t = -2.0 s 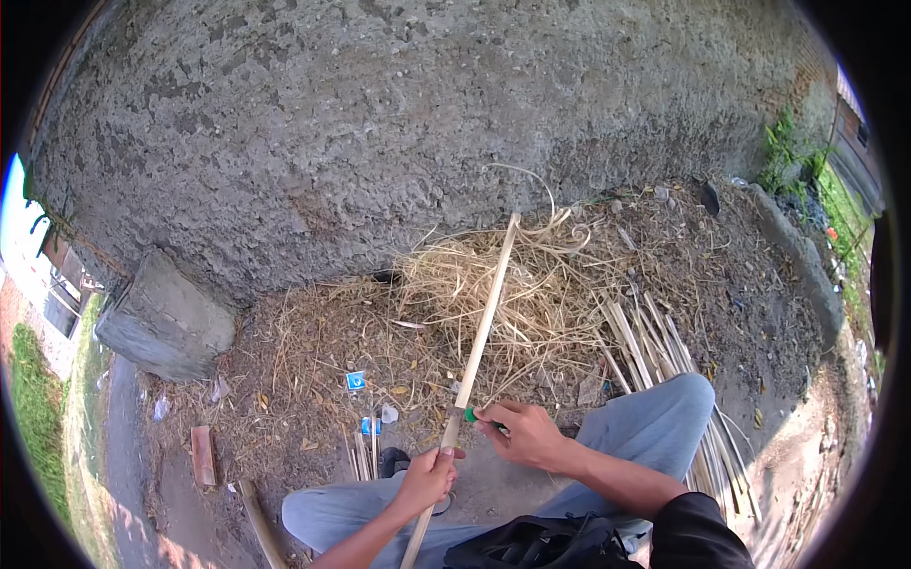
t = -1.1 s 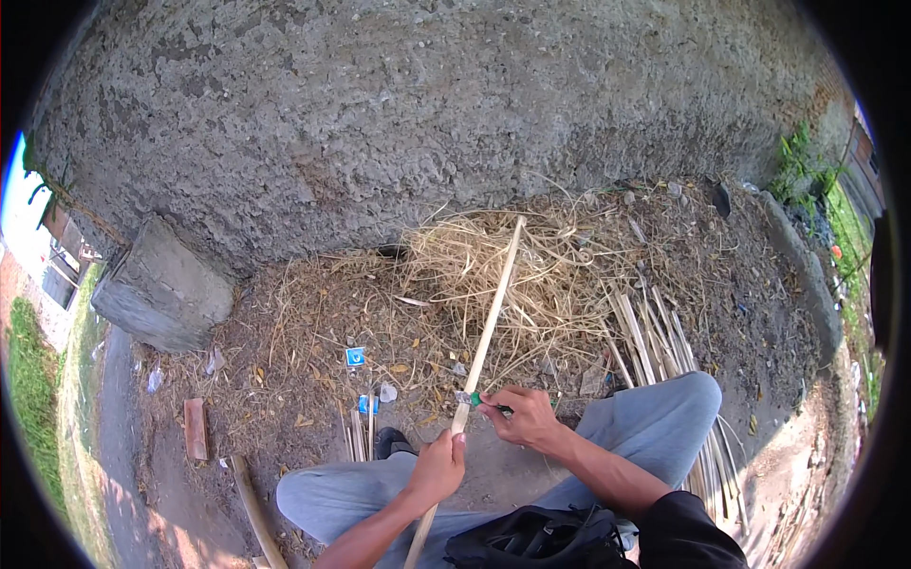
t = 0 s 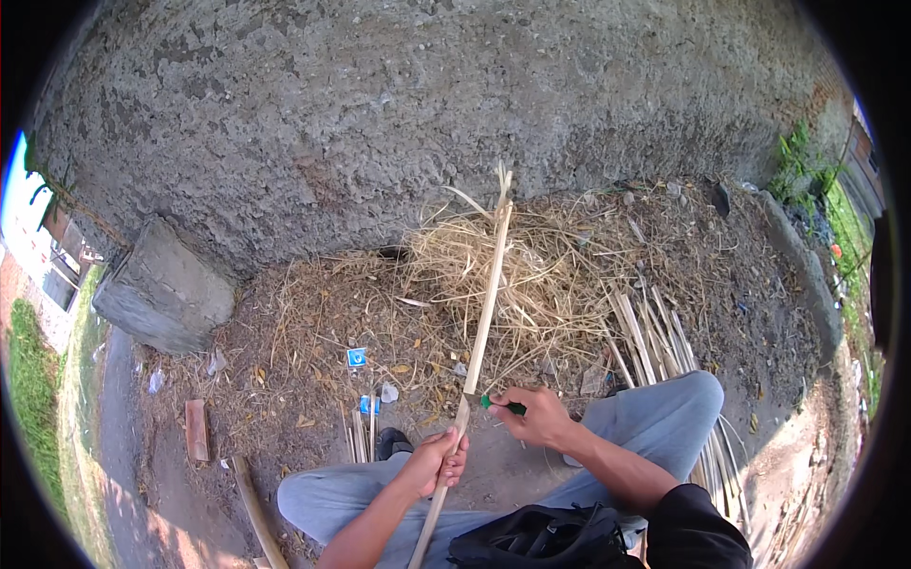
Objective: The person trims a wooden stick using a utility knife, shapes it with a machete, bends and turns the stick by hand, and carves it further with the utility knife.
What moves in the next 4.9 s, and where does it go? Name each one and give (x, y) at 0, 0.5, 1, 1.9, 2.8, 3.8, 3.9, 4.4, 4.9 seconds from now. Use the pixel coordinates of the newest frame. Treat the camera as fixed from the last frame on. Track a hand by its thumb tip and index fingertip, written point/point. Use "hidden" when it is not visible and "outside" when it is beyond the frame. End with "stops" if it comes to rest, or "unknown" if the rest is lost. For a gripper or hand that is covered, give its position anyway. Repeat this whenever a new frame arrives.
long flat bamboo stick: (473, 378) (475, 388) (477, 387) (470, 375) (497, 394) (498, 392) (495, 392) (479, 384) (491, 399)
green utility knife: (497, 404) (489, 414) (494, 407) (489, 401) (541, 331) (548, 335) (539, 350) (511, 375) (539, 341)
left hand: (456, 428)/(464, 448) (459, 429)/(467, 449) (465, 434)/(470, 455) (458, 425)/(462, 446) (476, 448)/(476, 470) (468, 449)/(467, 472) (467, 444)/(465, 467) (458, 444)/(458, 469) (466, 455)/(465, 477)
right hand: (497, 411)/(503, 407) (489, 422)/(495, 415) (494, 413)/(500, 408) (488, 408)/(493, 403) (537, 332)/(542, 328) (542, 335)/(549, 337) (534, 354)/(541, 353) (508, 380)/(516, 376) (535, 343)/(540, 341)

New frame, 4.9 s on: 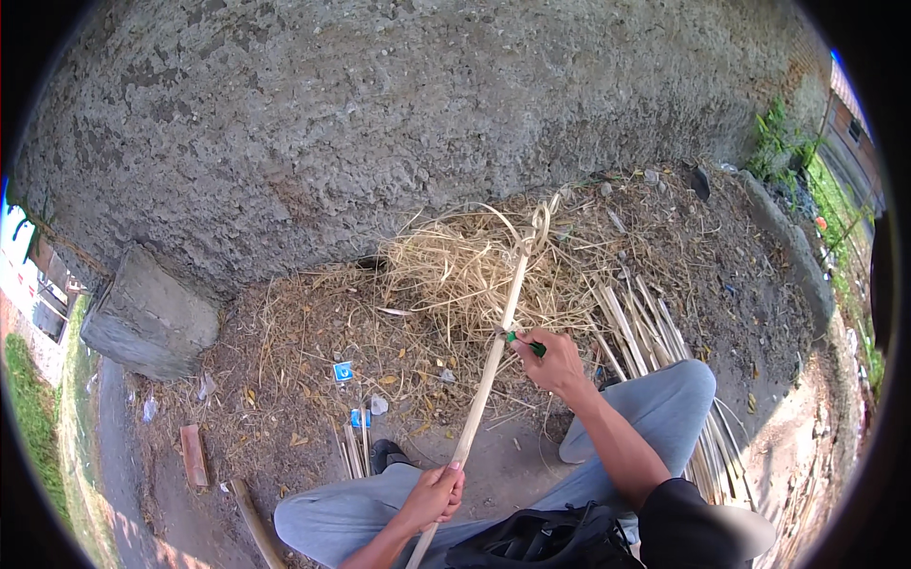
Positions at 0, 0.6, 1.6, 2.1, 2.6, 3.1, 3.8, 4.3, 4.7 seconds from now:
long flat bamboo stick: (478, 405) (479, 399) (488, 416) (480, 433) (456, 431) (414, 400) (407, 401) (377, 433) (374, 436)
green utility knife: (522, 343) (519, 366) (558, 321) (558, 331) (547, 343) (522, 393) (531, 463) (527, 486) (527, 486)
left hand: (457, 464)/(458, 485) (455, 467)/(458, 487) (442, 505)/(446, 517) (422, 532)/(425, 552) (399, 528)/(403, 538) (363, 516)/(361, 514) (372, 512)/(376, 515) (358, 522)/(367, 526) (358, 521)/(366, 528)
right hand: (518, 346)/(524, 343) (516, 369)/(519, 360) (553, 312)/(555, 321) (554, 329)/(555, 326) (535, 325)/(538, 331) (511, 402)/(516, 389) (519, 449)/(519, 446) (698, 401)/(698, 405) (611, 530)/(639, 515)

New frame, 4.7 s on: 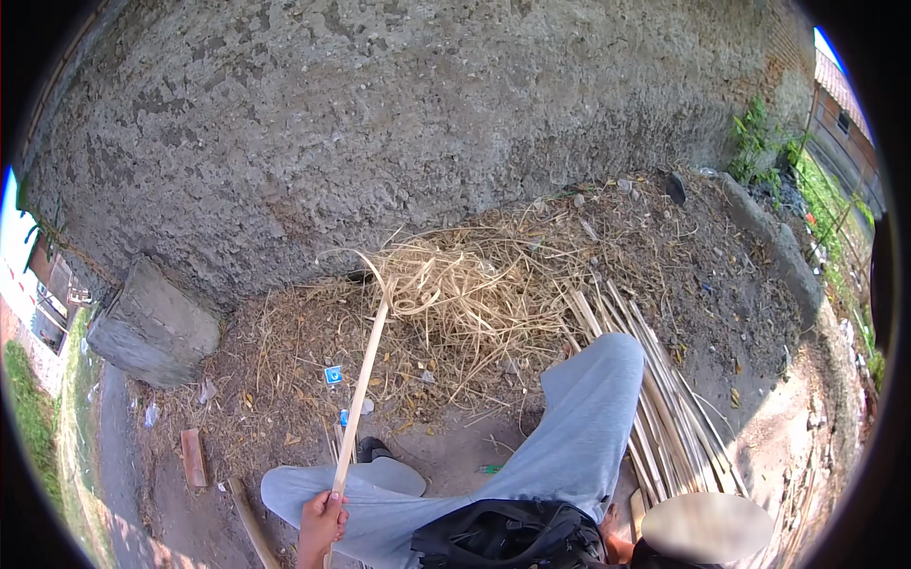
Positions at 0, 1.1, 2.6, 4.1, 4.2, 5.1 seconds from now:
long flat bamboo stick: (353, 420) (356, 422) (387, 412) (421, 431) (422, 433) (409, 407)
machete with wooden handle: hidden hidden (428, 396) (456, 408) (467, 363) (475, 319)
left hand: (337, 497)/(345, 505) (340, 495)/(348, 503) (368, 496)/(381, 510) (398, 513)/(405, 536) (403, 520)/(410, 538) (377, 520)/(386, 538)
right hand: (593, 526)/(623, 512) (620, 484)/(634, 477) (457, 409)/(463, 382) (480, 404)/(498, 388) (484, 376)/(506, 365) (487, 335)/(509, 330)

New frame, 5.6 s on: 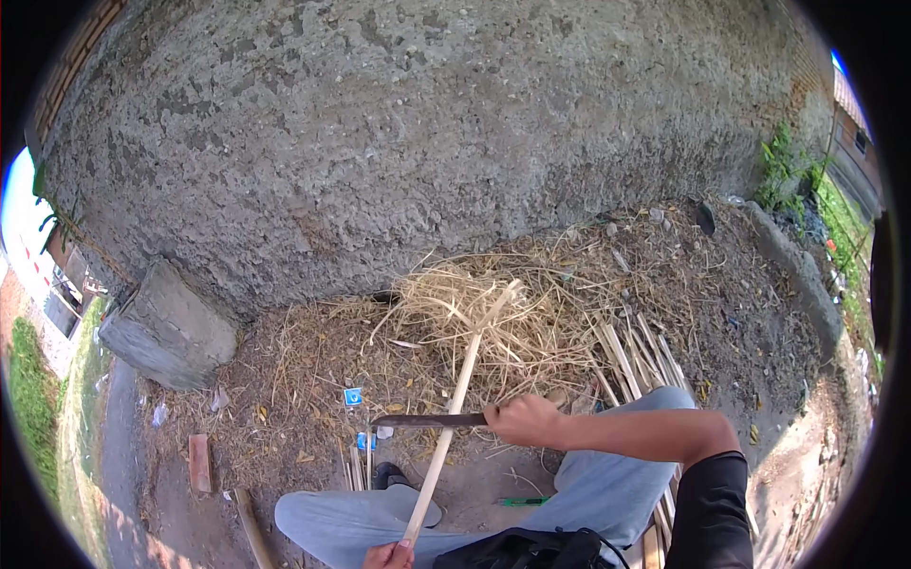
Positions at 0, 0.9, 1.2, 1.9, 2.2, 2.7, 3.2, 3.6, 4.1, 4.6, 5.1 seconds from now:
long flat bamboo stick: (441, 448) (407, 437) (408, 441) (382, 419) (385, 452) (433, 412) (452, 405) (464, 390) (445, 385) (459, 384) (494, 388)
machete with wooden handle: (463, 420) (543, 355) (546, 359) (532, 342) (576, 339) (600, 334) (638, 348) (661, 344) (647, 345) (642, 345) (611, 336)
left hand: (401, 548)/(406, 567) (373, 543)/(380, 558) (376, 550)/(384, 566) (329, 535)/(321, 525) (332, 526)/(320, 514) (391, 445)/(379, 428) (426, 426)/(397, 385) (376, 434)/(345, 397) (339, 415)/(338, 400) (365, 424)/(364, 417) (413, 427)/(411, 419)
right hand: (501, 421)/(506, 412) (549, 367)/(566, 375) (551, 371)/(570, 382) (537, 371)/(530, 389) (548, 355)/(557, 371) (566, 333)/(582, 348) (630, 324)/(628, 341) (656, 317)/(648, 330) (657, 313)/(649, 325) (634, 316)/(625, 320) (600, 323)/(601, 333)

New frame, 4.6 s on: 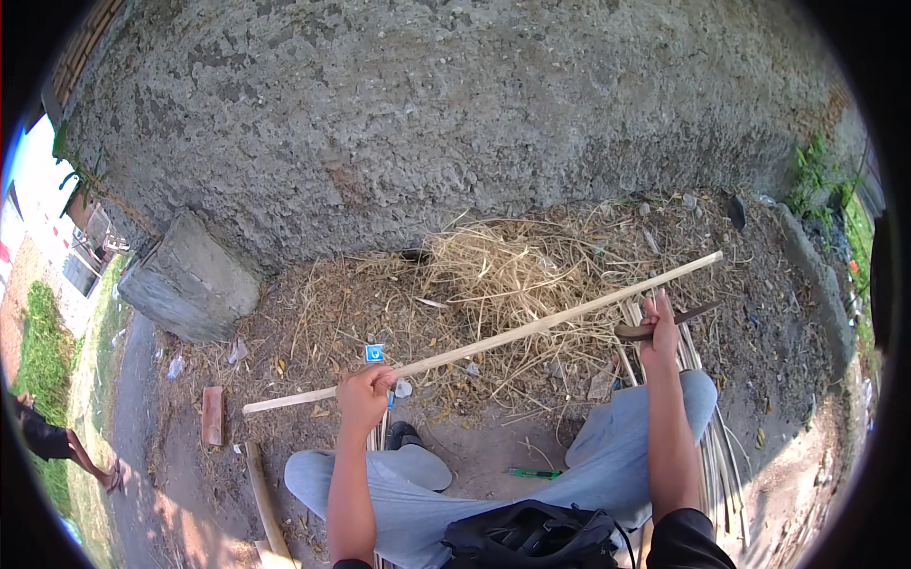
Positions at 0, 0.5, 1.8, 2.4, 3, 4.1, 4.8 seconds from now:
long flat bamboo stick: (487, 343) (523, 349) (566, 295) (650, 221) (279, 324) (310, 305) (312, 312)
machete with wooden handle: (669, 323) (642, 309) (698, 258) (744, 170) (281, 202) (444, 356) (406, 375)
left hand: (389, 377)/(388, 370) (437, 384)/(435, 375) (427, 404)/(410, 396) (329, 432)/(305, 410) unknown
right hand: (664, 293)/(655, 296) (632, 294)/(632, 305) (693, 230)/(670, 238) (737, 156)/(710, 174) (272, 327)/(301, 318) (470, 384)/(468, 397) (414, 405)/(415, 408)

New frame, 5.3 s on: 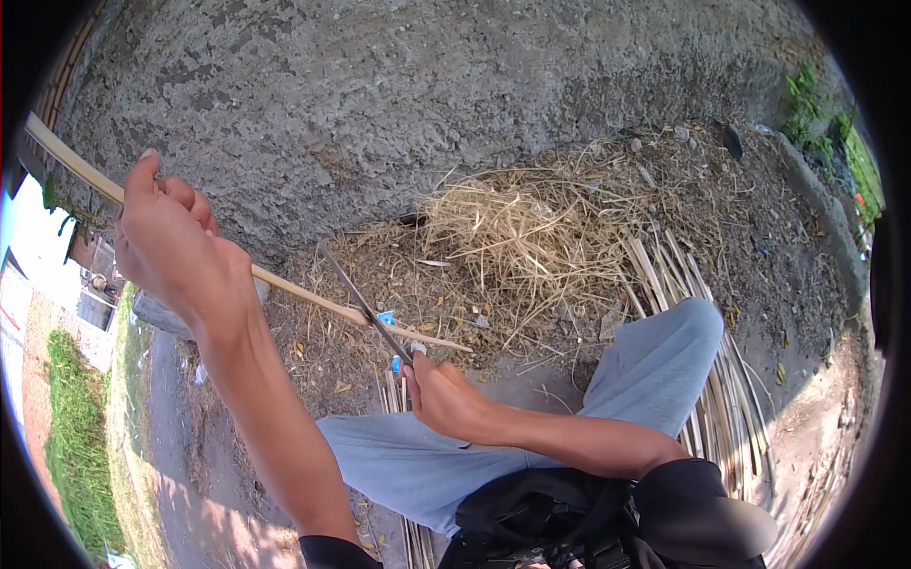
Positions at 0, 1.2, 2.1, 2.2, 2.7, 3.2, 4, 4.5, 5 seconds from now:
long flat bamboo stick: (263, 275) (262, 244) (278, 234) (278, 236) (279, 237) (286, 239) (297, 225) (291, 237) (267, 251)
machete with wooden handle: (390, 339) (441, 306) (397, 297) (399, 297) (395, 296) (406, 284) (402, 290) (398, 302) (390, 313)
left hand: (146, 151)/(155, 202) (125, 138)/(168, 160) (155, 123)/(195, 139) (153, 127)/(195, 141) (157, 126)/(203, 138) (164, 119)/(205, 138) (178, 105)/(223, 124) (166, 121)/(220, 134) (136, 160)/(180, 172)
right hand: (413, 381)/(427, 386) (449, 326)/(451, 335) (420, 325)/(420, 335) (422, 325)/(420, 334) (417, 329)/(418, 337) (418, 312)/(420, 327) (425, 321)/(431, 337) (410, 323)/(419, 336) (410, 344)/(418, 355)

